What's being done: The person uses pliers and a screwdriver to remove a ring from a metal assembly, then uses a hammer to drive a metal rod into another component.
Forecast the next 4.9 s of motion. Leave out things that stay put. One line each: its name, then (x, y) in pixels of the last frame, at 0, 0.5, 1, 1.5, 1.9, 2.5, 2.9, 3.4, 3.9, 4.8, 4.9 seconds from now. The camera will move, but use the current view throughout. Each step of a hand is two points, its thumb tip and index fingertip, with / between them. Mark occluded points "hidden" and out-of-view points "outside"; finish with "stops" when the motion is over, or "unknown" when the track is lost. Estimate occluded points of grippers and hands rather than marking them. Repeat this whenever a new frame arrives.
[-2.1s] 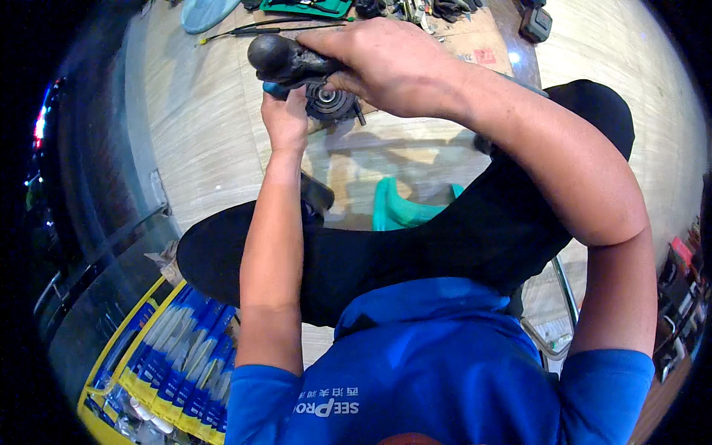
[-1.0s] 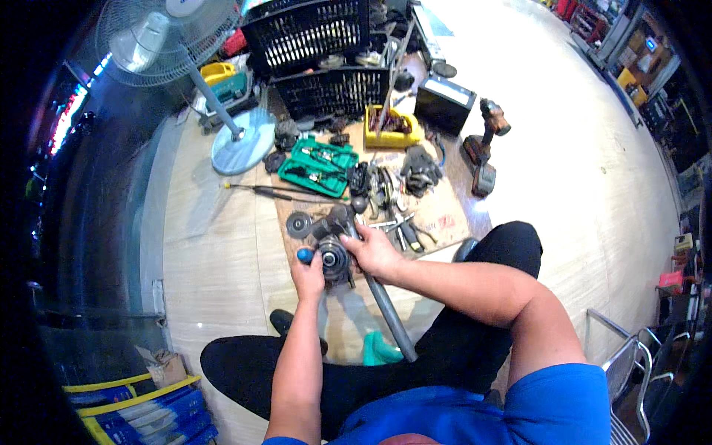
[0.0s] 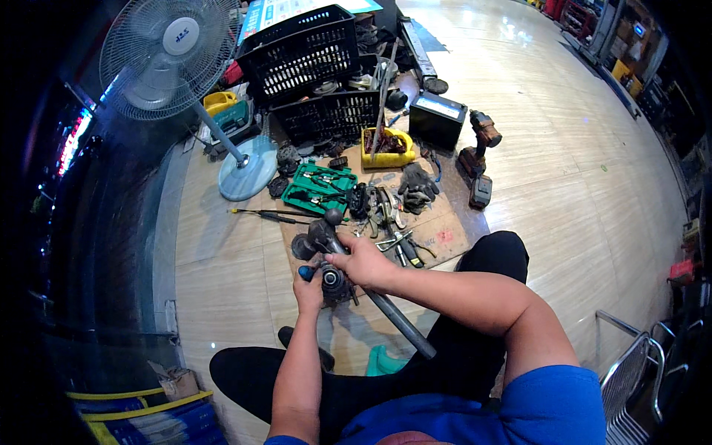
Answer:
ball-peen hammer: (336, 245) (357, 219) (368, 230) (357, 218) (345, 233) (336, 247) (324, 261) (321, 263) (319, 264) (324, 263) (325, 263)
blue-handled screwdriver: (307, 273) (329, 277) (325, 271) (297, 266) (303, 270) (310, 275) (305, 276) (310, 279) hidden hidden hidden
left hand: (319, 270)/(315, 267) (337, 285)/(330, 271) (333, 278)/(325, 265) (310, 267)/(301, 261) (315, 273)/(307, 267) (318, 281)/(313, 269) (317, 281)/(313, 268) (320, 281)/(316, 269) (323, 281)/(320, 268) stops
right hand: (328, 257)/(330, 251) (352, 237)/(354, 225) (368, 250)/(368, 219) (351, 238)/(355, 214) (341, 249)/(334, 211) (338, 261)/(326, 230) (337, 274)/(319, 245) (332, 275)/(316, 248) (336, 277)/(312, 249) (337, 275)/(322, 250) (339, 276)/(323, 251)

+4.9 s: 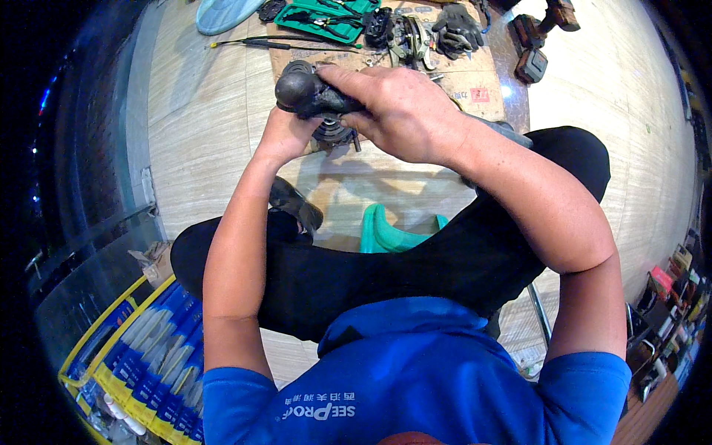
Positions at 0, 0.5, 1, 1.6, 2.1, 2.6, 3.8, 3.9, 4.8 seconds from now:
left hand: (321, 118)/(322, 100) (324, 117)/(329, 92) (323, 117)/(325, 92) (323, 117)/(325, 93) (323, 116)/(327, 89) (325, 108)/(327, 89) (330, 103)/(326, 87) stops
right hand: (350, 120)/(329, 78) (351, 120)/(335, 81) (348, 119)/(333, 83) (355, 117)/(344, 81) (357, 116)/(347, 81) (356, 119)/(346, 82) (356, 116)/(339, 78) (357, 117)/(336, 75) (358, 118)/(333, 74)

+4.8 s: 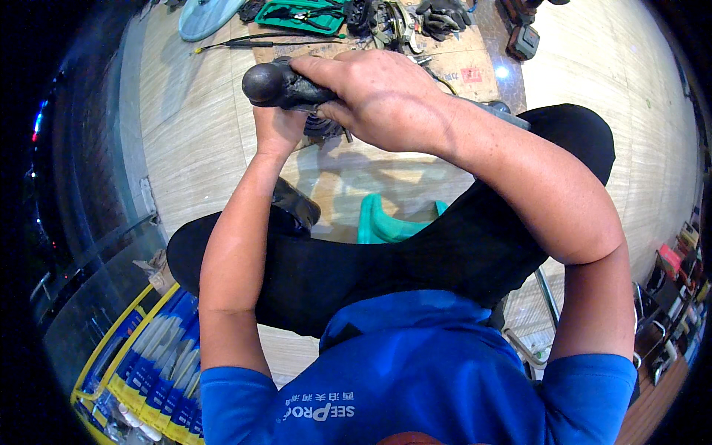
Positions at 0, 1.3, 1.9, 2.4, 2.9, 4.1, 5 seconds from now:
ball-peen hammer: (300, 90) (308, 88) (302, 92) (306, 94) (307, 97) (307, 108) (336, 129)
left hand: (311, 96)/(303, 77) (313, 104)/(306, 85) (317, 106)/(311, 82) (319, 106)/(313, 81) (318, 112)/(311, 90) (316, 128)/(311, 99) (323, 132)/(325, 122)
right hand: (332, 110)/(302, 67) (348, 101)/(324, 78) (347, 104)/(321, 79) (345, 108)/(314, 75) (352, 104)/(329, 83) (346, 120)/(315, 88) (371, 130)/(344, 113)

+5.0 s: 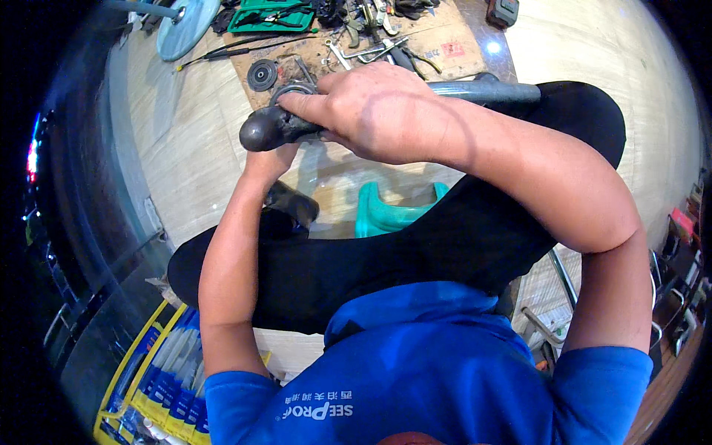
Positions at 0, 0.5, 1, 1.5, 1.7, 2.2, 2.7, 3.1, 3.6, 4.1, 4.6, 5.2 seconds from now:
ball-peen hammer: (297, 125) (286, 117) (277, 115) (291, 179) (287, 189) (289, 191) (278, 128) (272, 74) (271, 84) (244, 128) (241, 122) (241, 118)
blue-handled screwdriver: hidden (276, 139) (280, 150) (283, 146) (282, 152) (282, 152) (261, 138) (245, 127) (246, 123) hidden hidden hidden
left hand: (302, 129)/(303, 118) (289, 135)/(290, 123) (281, 153)/(291, 137) (294, 157)/(296, 141) (292, 158)/(295, 141) (289, 153)/(295, 139) (271, 144)/(267, 124) (261, 127)/(251, 113) (263, 122)/(253, 112) (271, 120)/(261, 110) (279, 119)/(264, 104) (281, 113)/(265, 100)
right hand: (332, 120)/(303, 107) (327, 117)/(307, 103) (316, 111)/(290, 95) (325, 160)/(284, 149) (326, 170)/(284, 163) (325, 176)/(283, 169) (316, 134)/(278, 104) (302, 89)/(269, 54) (302, 102)/(261, 62) (281, 121)/(253, 110) (274, 120)/(242, 104) (274, 114)/(247, 100)

